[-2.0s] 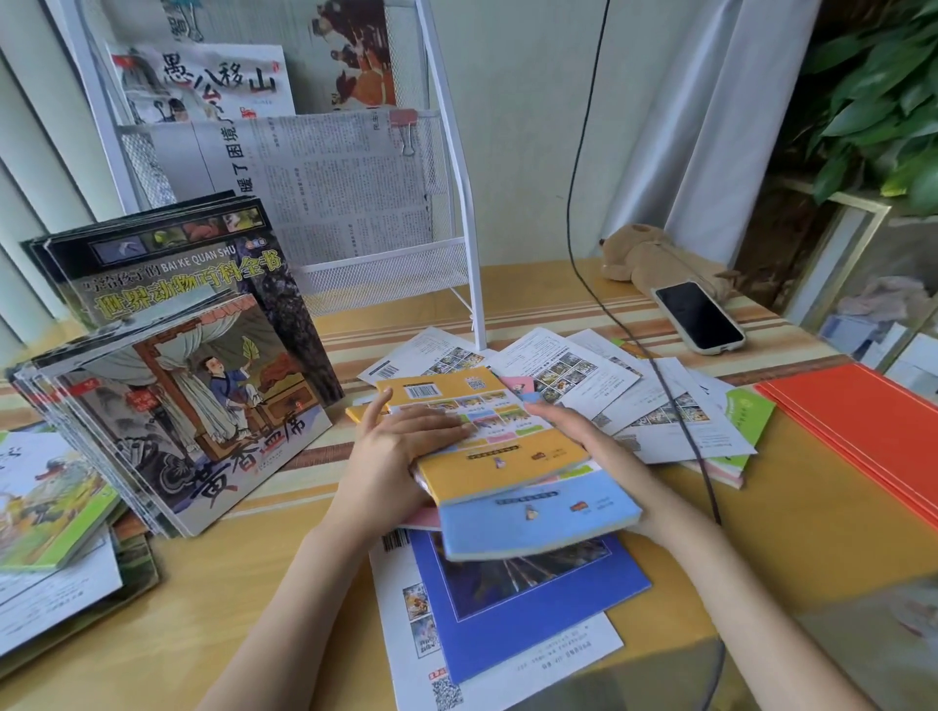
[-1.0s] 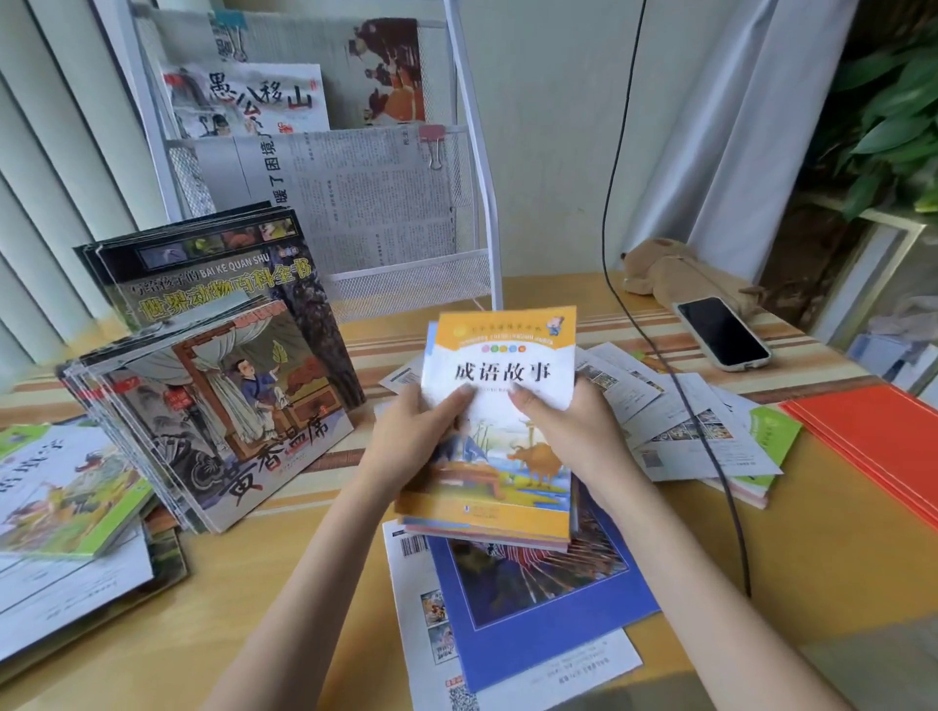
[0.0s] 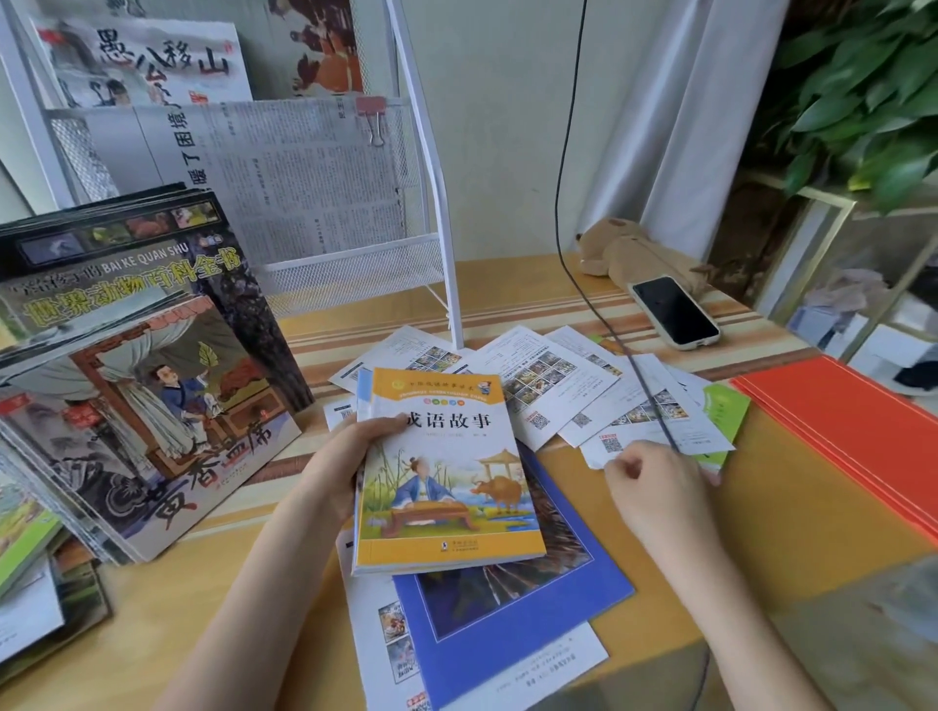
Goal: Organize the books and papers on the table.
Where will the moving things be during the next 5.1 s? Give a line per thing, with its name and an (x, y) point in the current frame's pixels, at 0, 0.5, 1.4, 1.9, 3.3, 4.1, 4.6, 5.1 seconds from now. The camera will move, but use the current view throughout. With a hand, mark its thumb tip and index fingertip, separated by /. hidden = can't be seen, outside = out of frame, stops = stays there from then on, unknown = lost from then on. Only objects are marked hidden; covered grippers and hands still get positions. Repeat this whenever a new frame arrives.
yellow and blue idiom storybooks: (444, 469) (447, 469) (443, 462) (451, 540) (425, 381) (395, 291) (209, 257) (122, 265)
pink idiom storybook: hidden hidden hidden hidden hidden (384, 265) (177, 262) (119, 230)
green idiom storybook bundle: (718, 418) (681, 421) (582, 370) (453, 452) (447, 493) (391, 415) (272, 377) (228, 375)
Butterfly Lovers picture booklet: (535, 381) (535, 381) (459, 308) (387, 364) (549, 292) (505, 353) stops
left hand: (413, 421)/(411, 420) (411, 424)/(420, 422) (405, 421)/(411, 426) (386, 398)/(405, 412) (412, 418)/(399, 411) (361, 390)/(354, 345) (224, 343)/(252, 334) (157, 377)/(212, 344)
right hand: (620, 459)/(622, 480) (589, 435)/(621, 386) (596, 353)/(576, 333) (524, 445)/(502, 437) (626, 334)/(615, 317) (465, 337)/(476, 334) (413, 258)/(346, 287) (388, 375)/(362, 350)

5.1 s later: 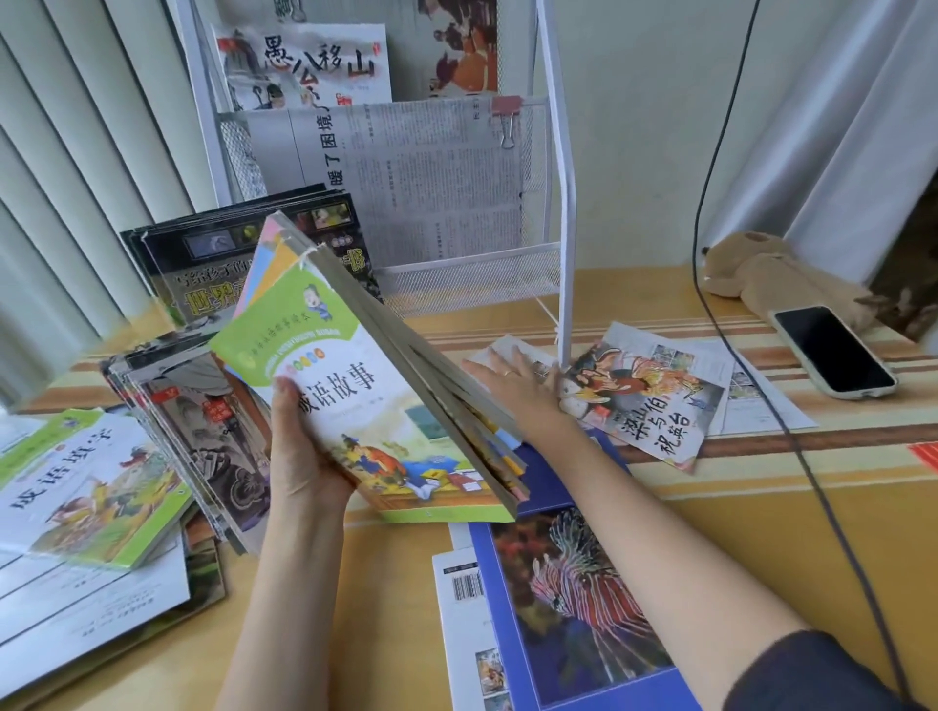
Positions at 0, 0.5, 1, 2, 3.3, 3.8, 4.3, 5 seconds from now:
yellow and blue idiom storybooks: (271, 267) (267, 261) (384, 200) hidden hidden hidden hidden hidden
pink idiom storybook: (271, 232) (270, 225) (339, 207) hidden hidden hidden hidden hidden
green idiom storybook bundle: (366, 396) (363, 389) (422, 323) (474, 317) stops
blue sea animal encyclopedia: (579, 594) (579, 594) (579, 594) (579, 594) (693, 680) (589, 509) (514, 411) (528, 367)
white-backed picture booklet: (513, 367) (558, 394) (584, 456) (561, 458) hidden (621, 496) stops
left hand: (293, 383)/(338, 347) (296, 373)/(339, 341) (376, 291)/(350, 290) (430, 304)/(393, 235) (532, 491)/(547, 455) (536, 455)/(549, 426) (415, 407)/(374, 404) (275, 407)/(114, 408)
right hand: (488, 388)/(464, 358) (501, 416)/(480, 382) (516, 428)/(502, 435) (595, 411)/(584, 391) (571, 353)/(622, 431) (599, 282)/(616, 325) (572, 456)/(532, 452) (590, 347)/(579, 356)

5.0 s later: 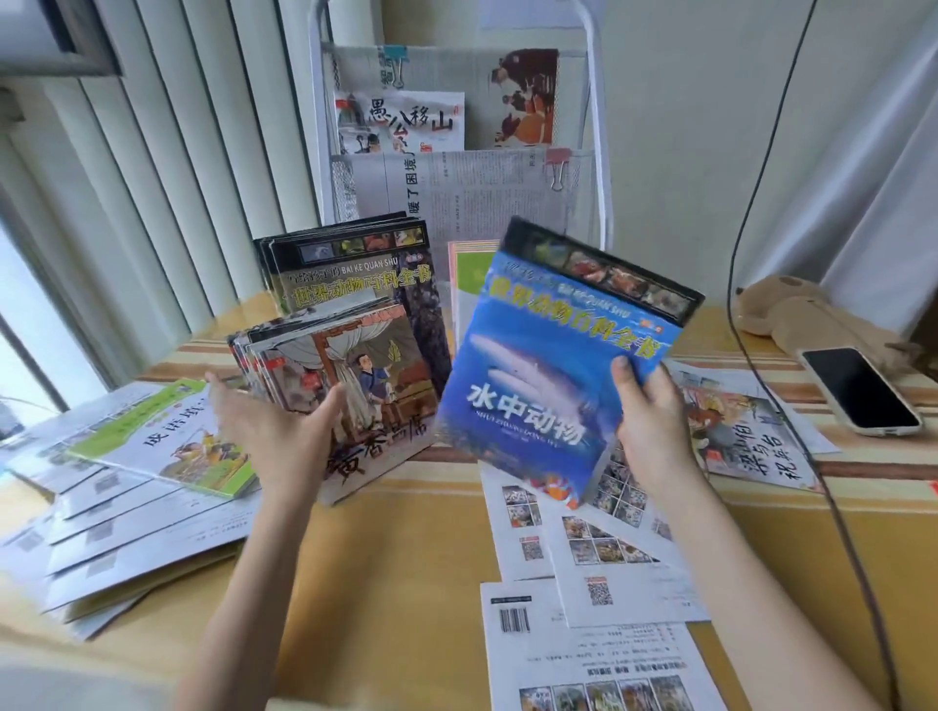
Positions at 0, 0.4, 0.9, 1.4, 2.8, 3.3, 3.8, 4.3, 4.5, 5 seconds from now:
blue sea animal encyclopedia: (560, 364) (531, 348) (483, 231) (345, 281) (365, 280) stops
thick stack of picture books: (344, 393) (339, 396) (293, 422) (342, 397) (341, 388) stops
Butterfly Lovers picture booklet: (740, 435) (740, 435) (740, 435) (740, 435) (740, 435) (638, 451) (617, 466) (636, 482) (639, 460) (596, 510)
white-backed picture booklet: (630, 506) (630, 506) (630, 506) (630, 506) (574, 492) (597, 521) (619, 547) (590, 567) (590, 556) (533, 554)
white-backed picture booklet: (516, 525) (516, 525) (516, 525) (516, 525) (517, 549) (504, 450) (510, 556) (540, 506) (552, 488) (581, 442)
left hand: (351, 383)/(232, 372) (323, 367)/(299, 373) (241, 392)/(248, 379) (320, 382)/(289, 361) (552, 476)/(543, 408) (579, 483)/(566, 434) (584, 520)/(560, 444) (567, 520)/(553, 444) (575, 489)/(581, 465) (501, 505)/(509, 519)
right hand: (615, 355)/(604, 361) (546, 372)/(561, 343) (487, 275)/(499, 252) (419, 323)/(411, 314) (558, 469)/(555, 429) (610, 456)/(619, 432) (619, 452)/(663, 407) (664, 406)/(685, 430) (762, 375)/(746, 416) (639, 432)/(650, 482)

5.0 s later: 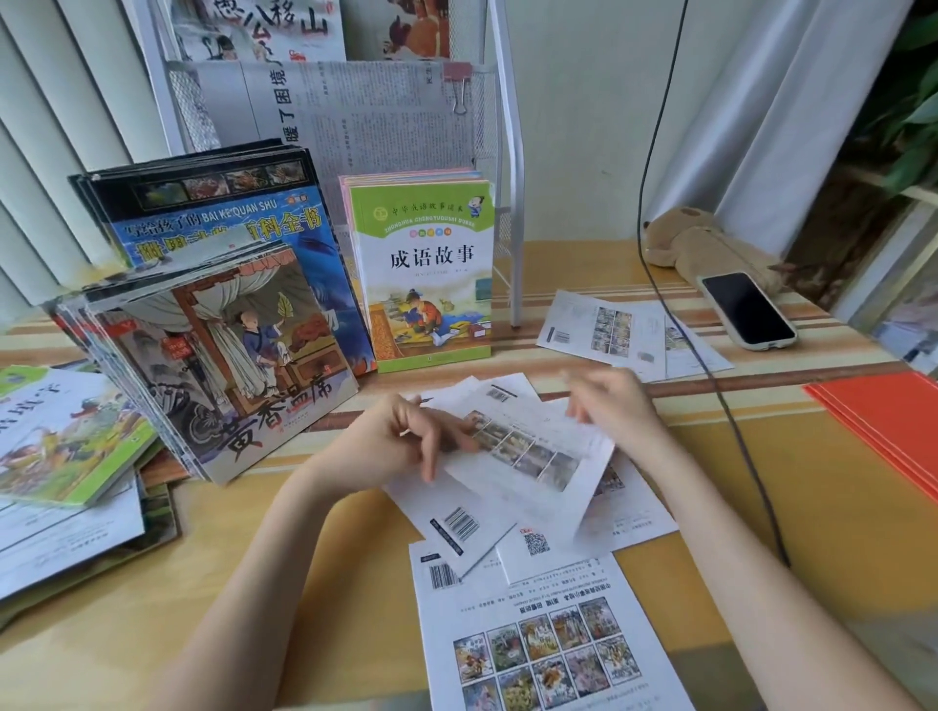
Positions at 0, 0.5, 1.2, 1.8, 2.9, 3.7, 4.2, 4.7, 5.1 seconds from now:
Butterfly Lovers picture booklet: (525, 454) (494, 448) (470, 469) (494, 560) (494, 560) hidden hidden hidden hidden
white-backed picture booklet: (454, 520) (444, 521) (363, 655) stops
white-backed picture booklet: (506, 388) (511, 385) (495, 399) (480, 411) (500, 501) hidden hidden hidden hidden
white-backed picture booklet: (604, 333) (604, 333) (604, 333) (596, 326) (561, 370) (560, 555) (490, 565) (467, 562) (438, 601)
white-backed picture booklet: (692, 346) (692, 346) (692, 346) (692, 346) (692, 346) (574, 388) (545, 394) (564, 354) (514, 505)
left hand: (427, 464)/(435, 479) (425, 391)/(420, 383) (449, 428)/(431, 382) (446, 446)/(448, 425) (470, 463)/(435, 440) (541, 482)/(542, 390) (466, 508)/(486, 399) (455, 497)/(461, 388) (427, 468)/(444, 398)
right hand: (562, 371)/(575, 419) (568, 407)/(576, 395) (536, 409)/(534, 412) (568, 350)/(605, 322) (602, 355)/(607, 360) (579, 395)/(615, 369) (524, 381)/(568, 345) (630, 317)/(607, 340) (526, 417)/(548, 431)

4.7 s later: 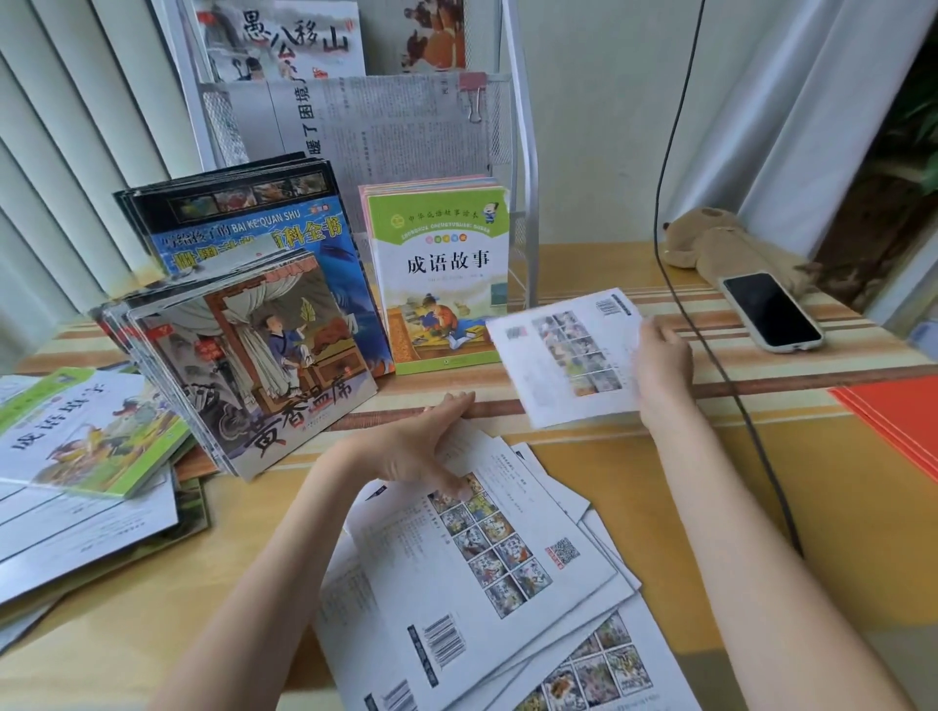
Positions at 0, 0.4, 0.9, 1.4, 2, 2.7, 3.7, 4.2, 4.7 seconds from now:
Snail Girl picture booklet: (601, 667) (601, 667) (601, 667) (549, 683) (515, 675) outside (522, 394) (499, 382) (545, 380)
orange Kuafu picture booklet: hidden hidden hidden hidden hidden hidden (615, 274) (539, 267) (506, 261)
white-backed picture booklet: (352, 645) (352, 645) (379, 705) outside (401, 705) (383, 703) hidden hidden hidden
white-backed picture booklet: (476, 557) (449, 587) (431, 649) (443, 687) (483, 656) (472, 683) hidden hidden hidden
white-backed picture booklet: (572, 356) (517, 498) (454, 648) outside outside outside hidden hidden hidden
left hand: (469, 497)/(476, 390) (441, 467)/(459, 400) (434, 542)/(410, 445) (457, 583)/(431, 473) (411, 503)/(399, 488) (411, 530)/(417, 490) (365, 401)/(371, 353) (411, 423)/(400, 403) (405, 401)/(409, 389)
right hand: (646, 319)/(622, 343) (540, 418)/(562, 432) (540, 458)/(571, 483) (561, 565)/(584, 570) (555, 494)/(550, 515) outside/(470, 547) (593, 389)/(572, 373) (537, 362)/(544, 322) (584, 352)/(586, 317)

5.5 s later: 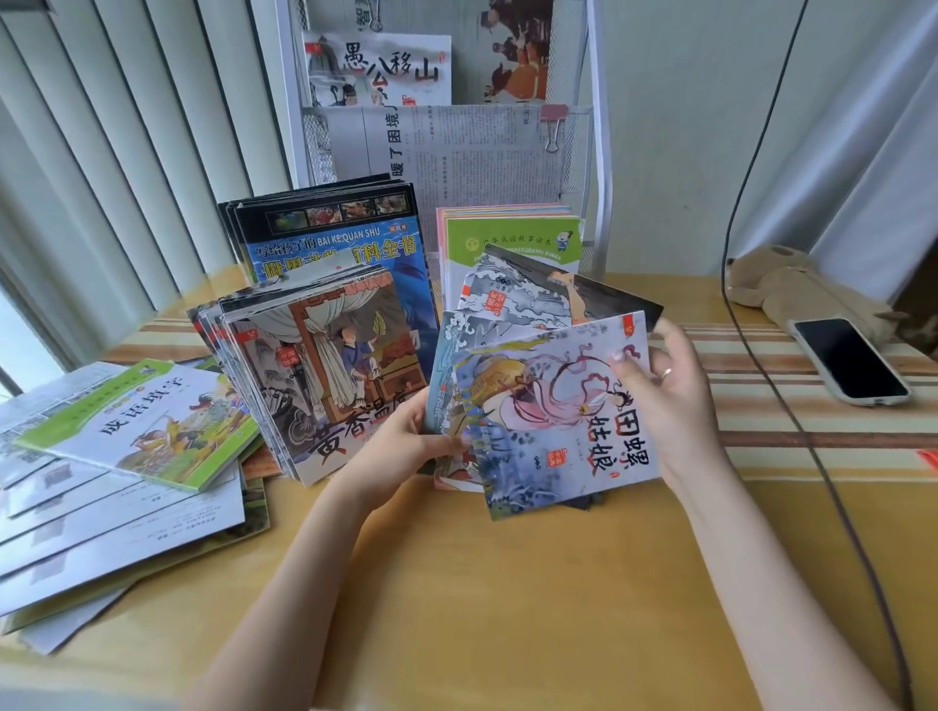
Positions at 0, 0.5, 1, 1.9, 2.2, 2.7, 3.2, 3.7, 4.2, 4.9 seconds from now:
Snail Girl picture booklet: (560, 415) (581, 404) (556, 492) (516, 465) (491, 424) (500, 516) (419, 430) (437, 446) (440, 475) (438, 514)
Butterfly Lovers picture booklet: hidden hidden hidden hidden (528, 534) (546, 532) (567, 529) (567, 529) (567, 529) (562, 509)
orange Kuafu picture booklet: (586, 290) (569, 293) (520, 331) hidden hidden (574, 424) (545, 463) (600, 413) (567, 335) (430, 415)
left hand: (470, 441)/(475, 396) (466, 409)/(469, 386) (453, 412)/(456, 382) (477, 411)/(468, 397) (444, 403)/(432, 395) (470, 406)/(472, 441) (376, 392)/(386, 379) (393, 403)/(390, 346) (385, 361)/(428, 397) (415, 408)/(390, 364)
right hand: (614, 352)/(626, 323) (643, 359)/(659, 345) (588, 427)/(589, 389) (582, 433)/(611, 401) (563, 416)/(571, 409) (552, 426)/(565, 399) (544, 452)/(582, 412) (671, 397)/(675, 381) (475, 359)/(458, 359) (544, 401)/(573, 367)

